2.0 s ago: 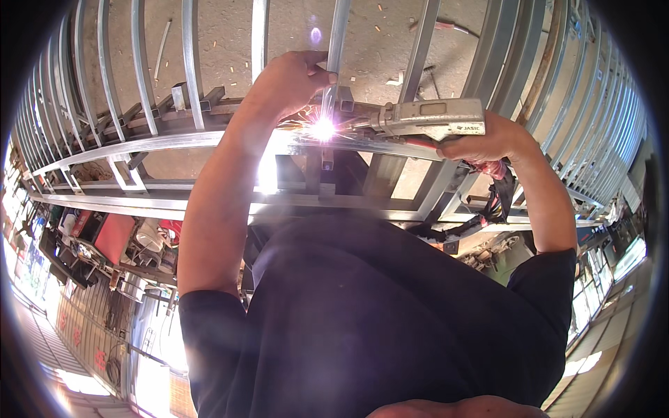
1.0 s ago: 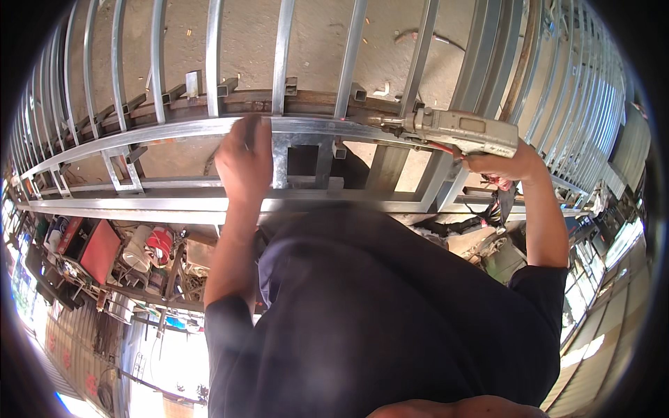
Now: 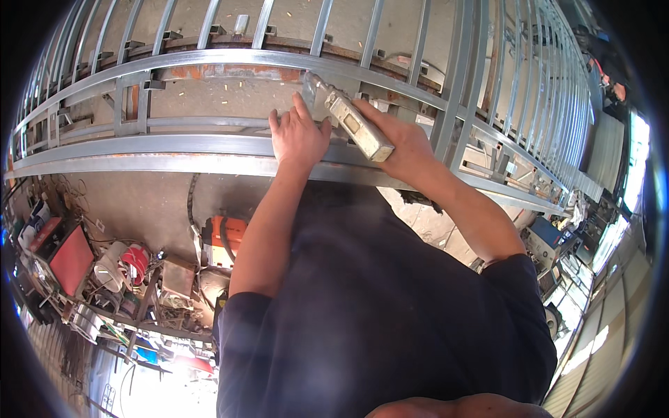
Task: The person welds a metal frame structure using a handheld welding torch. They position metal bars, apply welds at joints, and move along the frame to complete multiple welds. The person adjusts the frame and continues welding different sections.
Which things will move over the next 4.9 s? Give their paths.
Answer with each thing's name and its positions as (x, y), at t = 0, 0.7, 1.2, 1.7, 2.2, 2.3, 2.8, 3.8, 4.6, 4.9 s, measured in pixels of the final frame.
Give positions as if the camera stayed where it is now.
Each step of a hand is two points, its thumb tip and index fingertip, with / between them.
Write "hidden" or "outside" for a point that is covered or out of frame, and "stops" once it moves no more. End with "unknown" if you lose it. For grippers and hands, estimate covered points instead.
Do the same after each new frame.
silver handheld welding torch: (353, 123) (351, 128) (353, 127) (384, 143) (391, 140) (390, 140) (393, 138) (403, 128) (370, 110) (371, 108)
left hand: (325, 123)/(292, 94) (326, 122)/(293, 91) (328, 121)/(294, 92) (327, 119)/(294, 91) (329, 121)/(292, 93) (329, 121)/(292, 92) (329, 121)/(292, 92) (214, 149)/(200, 170) (215, 153)/(221, 166) (214, 153)/(220, 168)
right hand: (365, 151)/(358, 99) (360, 152)/(351, 104) (364, 151)/(355, 104) (387, 163)/(387, 116) (398, 163)/(396, 118) (398, 162)/(395, 118) (401, 164)/(399, 116) (418, 157)/(405, 122) (386, 136)/(392, 137) (386, 135)/(390, 135)

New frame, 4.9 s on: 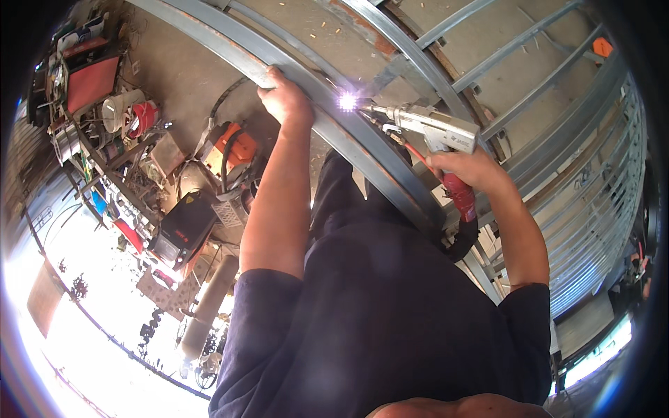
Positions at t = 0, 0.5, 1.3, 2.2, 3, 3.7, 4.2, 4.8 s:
silver handheld welding torch: (434, 127) (435, 130) (460, 167) (457, 172) (521, 236) (539, 178) (529, 172) (528, 174)
left hand: (269, 67)/(265, 83) (267, 65)/(268, 81) (263, 65)/(265, 82) (261, 64)/(263, 82) (261, 65)/(260, 75) (496, 111)/(488, 97) (491, 114)/(477, 100) (490, 112)/(478, 101)
right hand: (429, 161)/(432, 164) (430, 165)/(428, 160) (456, 198)/(449, 181) (453, 201)/(446, 181) (508, 264)/(510, 245) (538, 204)/(528, 183) (529, 197)/(516, 174) (529, 199)/(516, 174)

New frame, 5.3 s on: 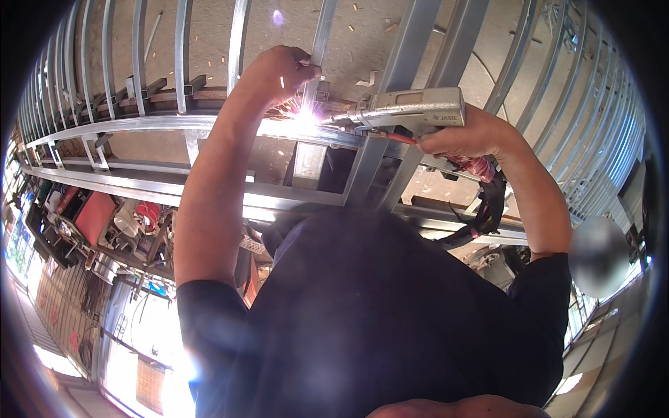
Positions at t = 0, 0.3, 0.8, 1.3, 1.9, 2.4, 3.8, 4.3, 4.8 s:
silver handheld welding torch: (415, 111) (423, 115) (443, 222) (344, 223) (321, 207) (321, 208) (318, 219) (296, 242) (353, 291)
left hand: (318, 72)/(306, 64) (308, 66)/(298, 58) (307, 163)/(309, 142) (315, 184)/(326, 157) (309, 199)/(324, 170) (307, 201)/(323, 187) (305, 211)/(320, 197) (290, 193)/(295, 187) (349, 182)/(335, 162)
right hand: (424, 148)/(407, 125) (431, 157)/(417, 130) (432, 252)/(446, 200) (330, 233)/(367, 212) (307, 214)/(348, 202) (310, 214)/(347, 203) (307, 224)/(344, 212) (288, 248)/(323, 234) (337, 281)/(374, 289)

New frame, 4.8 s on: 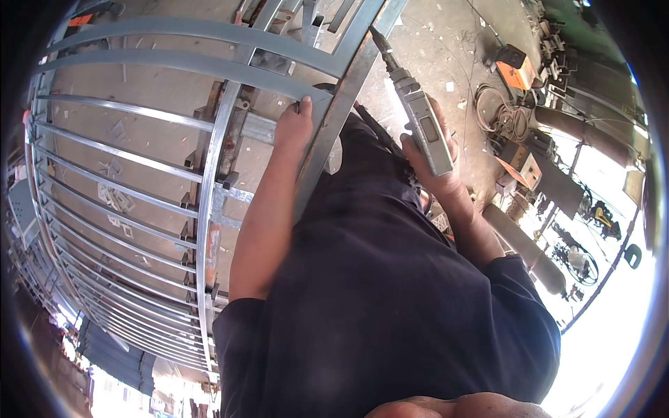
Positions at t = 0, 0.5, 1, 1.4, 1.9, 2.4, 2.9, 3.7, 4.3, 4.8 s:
silver handheld welding torch: (423, 125) (428, 103) (421, 80) (411, 37) (326, 41) (283, 75) (267, 89) (274, 83) stops
left hand: (310, 98)/(300, 107) (303, 98)/(297, 111) (302, 122)/(289, 123) (312, 158)/(284, 163) (316, 149)/(288, 156) (321, 146)/(296, 153) (323, 143)/(302, 154) (323, 142)/(300, 151) stops
right hand: (403, 140)/(427, 95) (420, 121)/(422, 80) (417, 101)/(404, 59) (426, 83)/(405, 62) (361, 72)/(363, 47) (311, 105)/(319, 77) (291, 114)/(301, 86) (300, 108)/(310, 85) stops

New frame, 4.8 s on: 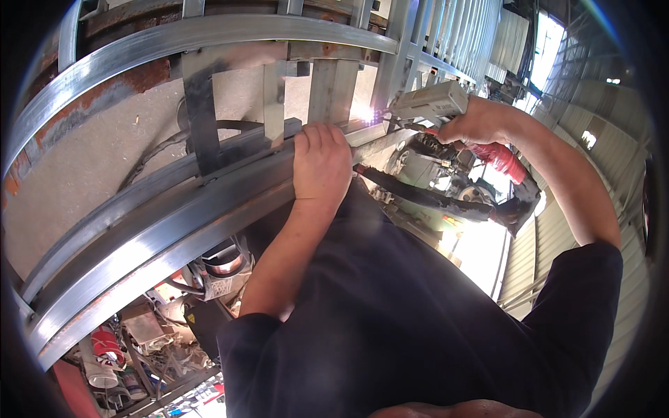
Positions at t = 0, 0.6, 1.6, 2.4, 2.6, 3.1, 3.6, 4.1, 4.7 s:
silver handheld welding torch: (429, 103) (434, 104) (439, 110) (472, 136) (465, 156) (421, 172) (414, 166) stops
left hand: (345, 148)/(325, 130) (345, 148)/(325, 128) (340, 146)/(322, 129) (342, 150)/(322, 130) (337, 148)/(318, 134) (348, 148)/(343, 133) (389, 163)/(366, 145) stops
right hand: (437, 137)/(437, 130) (443, 141)/(439, 128) (451, 146)/(447, 135) (470, 168)/(465, 146) (457, 187)/(454, 169) (422, 189)/(417, 155) (412, 181)/(414, 149) stops

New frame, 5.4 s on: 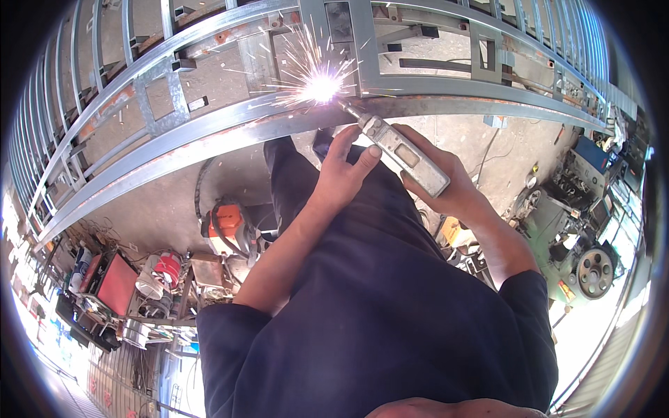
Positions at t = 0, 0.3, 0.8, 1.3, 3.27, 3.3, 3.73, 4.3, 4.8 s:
silver handheld welding torch: (405, 155) (407, 156) (415, 160) (398, 162) (406, 175) (408, 176) (397, 172) stops
left hand: (378, 150)/(359, 128) (380, 152)/(361, 130) (386, 158)/(368, 133) (376, 155)/(362, 130) (386, 167)/(375, 144) (387, 168)/(375, 144) (378, 164)/(369, 140) stops
right hand: (408, 176)/(398, 126) (410, 178)/(400, 127) (414, 184)/(406, 132) (397, 182)/(394, 131) (405, 198)/(404, 145) (406, 199)/(405, 146) (400, 194)/(396, 140) (394, 194)/(394, 141) (395, 193)/(394, 138)

